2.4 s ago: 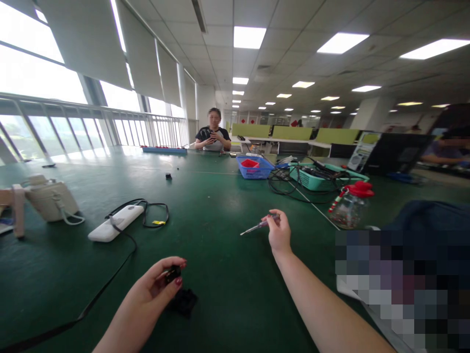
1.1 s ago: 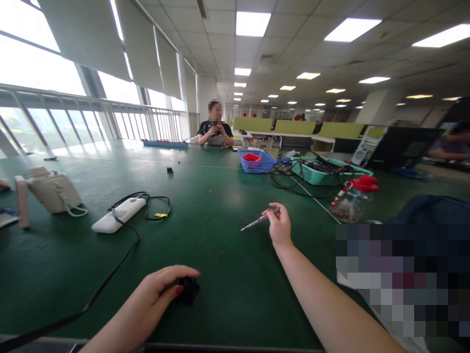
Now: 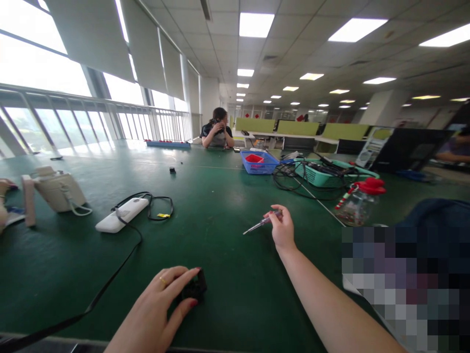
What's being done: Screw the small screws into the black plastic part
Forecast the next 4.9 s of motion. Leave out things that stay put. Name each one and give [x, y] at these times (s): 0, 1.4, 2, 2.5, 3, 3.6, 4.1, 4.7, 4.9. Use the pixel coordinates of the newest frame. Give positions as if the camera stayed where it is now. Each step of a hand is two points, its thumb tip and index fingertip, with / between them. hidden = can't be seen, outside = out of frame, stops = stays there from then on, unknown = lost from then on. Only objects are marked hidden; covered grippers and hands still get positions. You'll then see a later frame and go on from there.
small silver screwdriver: [263, 223] [250, 231] [236, 244] [236, 239] [235, 239] [238, 239] [254, 226] [251, 230] [245, 233]
small black insert with metal pins: hidden hidden hidden hidden hidden [230, 217] [248, 217] stops
black square plastic housing: [196, 285] [230, 220] [229, 220] [228, 220] [229, 220] [230, 221] stops
left hand: [187, 296]/[196, 270] [229, 220]/[234, 214] [229, 225]/[233, 216] [229, 225]/[233, 216] [229, 226]/[233, 215] [231, 228]/[234, 215] [231, 230]/[234, 218] stops
right hand: [269, 211]/[271, 208] [241, 226]/[246, 234] [227, 241]/[230, 245] [227, 243]/[235, 244] [229, 242]/[231, 243] [231, 236]/[234, 241] [247, 218]/[248, 230] [244, 222]/[246, 235] [238, 227]/[241, 239]

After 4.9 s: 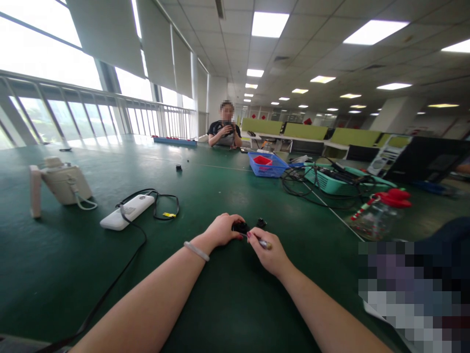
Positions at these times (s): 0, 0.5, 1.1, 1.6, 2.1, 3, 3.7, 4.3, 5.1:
small silver screwdriver: [256, 240] [264, 233] [282, 226] [286, 224] [289, 225] [286, 225] stops
small black insert with metal pins: [261, 224] [261, 224] [261, 224] hidden hidden [191, 273] [180, 277] [194, 282] hidden
black square plastic housing: [241, 227] [241, 228] [240, 229] [249, 232] [250, 276] [205, 314] stops
left hand: [241, 237]/[244, 222] [242, 235]/[244, 222] [227, 224]/[233, 220] [259, 235]/[255, 219] [253, 282]/[258, 273] [193, 280]/[193, 254] [183, 270]/[187, 263] [193, 282]/[193, 263] [200, 315]/[222, 307]
right hand: [250, 233]/[252, 246] [257, 226]/[257, 238] [279, 214]/[275, 226] [290, 212]/[283, 225] [292, 214]/[286, 226] [288, 214]/[283, 226] stops

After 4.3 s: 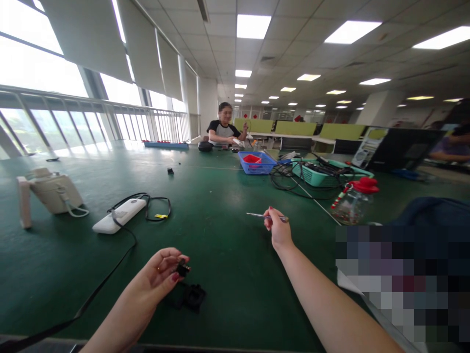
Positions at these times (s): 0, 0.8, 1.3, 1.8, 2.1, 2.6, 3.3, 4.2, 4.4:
small black insert with metal pins: [182, 271] hidden hidden [195, 298] hidden hidden hidden hidden hidden
black square plastic housing: [194, 297] [196, 300] [193, 304] [194, 302] [195, 298] [194, 298] [191, 305] [185, 304] [186, 303]
flat black plastic cover: [175, 297] hidden hidden [178, 298] [189, 289] hidden hidden hidden hidden
left hand: [181, 270]/[182, 255] [190, 300]/[210, 292] [187, 300]/[206, 294] [172, 304]/[190, 278] [186, 299]/[203, 275] [181, 310]/[214, 298] [179, 307]/[205, 298] [173, 305]/[196, 289] [172, 307]/[196, 289]

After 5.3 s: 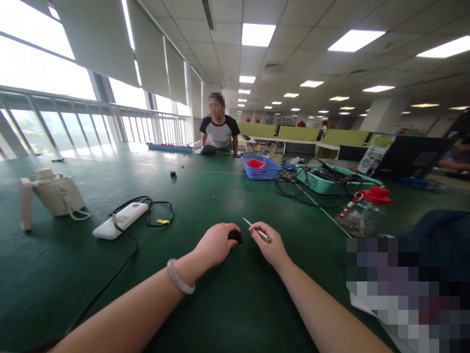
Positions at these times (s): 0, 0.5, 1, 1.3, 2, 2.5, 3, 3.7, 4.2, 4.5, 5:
small silver screwdriver: [257, 230] [246, 236] [243, 246] [243, 246] [245, 248] [242, 250] [243, 248] [241, 250] [242, 249] stops
black square plastic housing: [236, 236] [230, 224] [232, 226] stops
left hand: [235, 242]/[241, 233] [229, 228]/[233, 217] [232, 230]/[237, 220] stops
right hand: [251, 230]/[250, 233] [242, 239]/[239, 237] [239, 248]/[237, 251] [239, 248]/[237, 251] [239, 248]/[238, 252] [238, 252]/[236, 252] [239, 246]/[237, 249] stops

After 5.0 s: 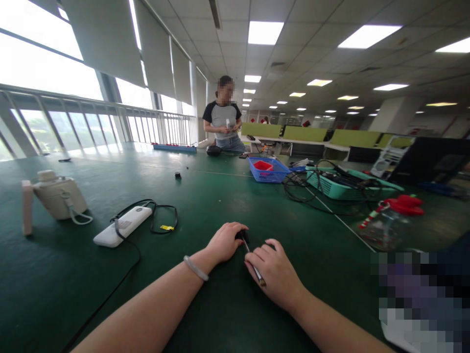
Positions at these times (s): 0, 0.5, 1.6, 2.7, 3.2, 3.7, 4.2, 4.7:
small silver screwdriver: [252, 261] [252, 262] [254, 260] [257, 261] [259, 261] [261, 259] [264, 256] [261, 261]
right hand: [249, 260]/[245, 262] [249, 260]/[246, 262] [250, 258]/[247, 260] [252, 257]/[250, 260] [253, 256]/[253, 260] [254, 254]/[252, 257] [259, 253]/[254, 255] [257, 258]/[253, 262]

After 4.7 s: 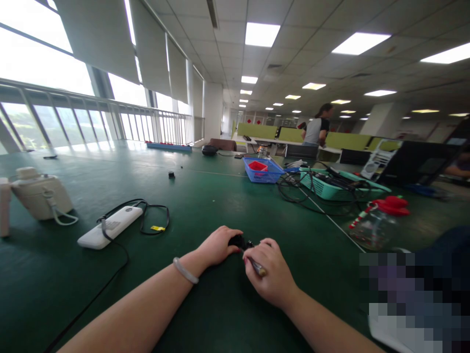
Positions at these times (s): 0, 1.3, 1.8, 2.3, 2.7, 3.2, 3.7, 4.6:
small silver screwdriver: [253, 262] [247, 269] [249, 265] [259, 250] [259, 255] [261, 251] [264, 246] [280, 239]
left hand: [238, 248]/[243, 233] [235, 249]/[241, 236] [235, 251]/[242, 234] [236, 250]/[241, 231] [236, 250]/[241, 231] [236, 249]/[241, 231] [237, 249]/[243, 235] [234, 235]/[241, 231]
right hand: [249, 259]/[245, 263] [241, 266]/[239, 268] [242, 264]/[241, 267] [254, 245]/[251, 253] [256, 250]/[254, 257] [257, 245]/[253, 253] [261, 242]/[257, 249] [282, 228]/[277, 240]

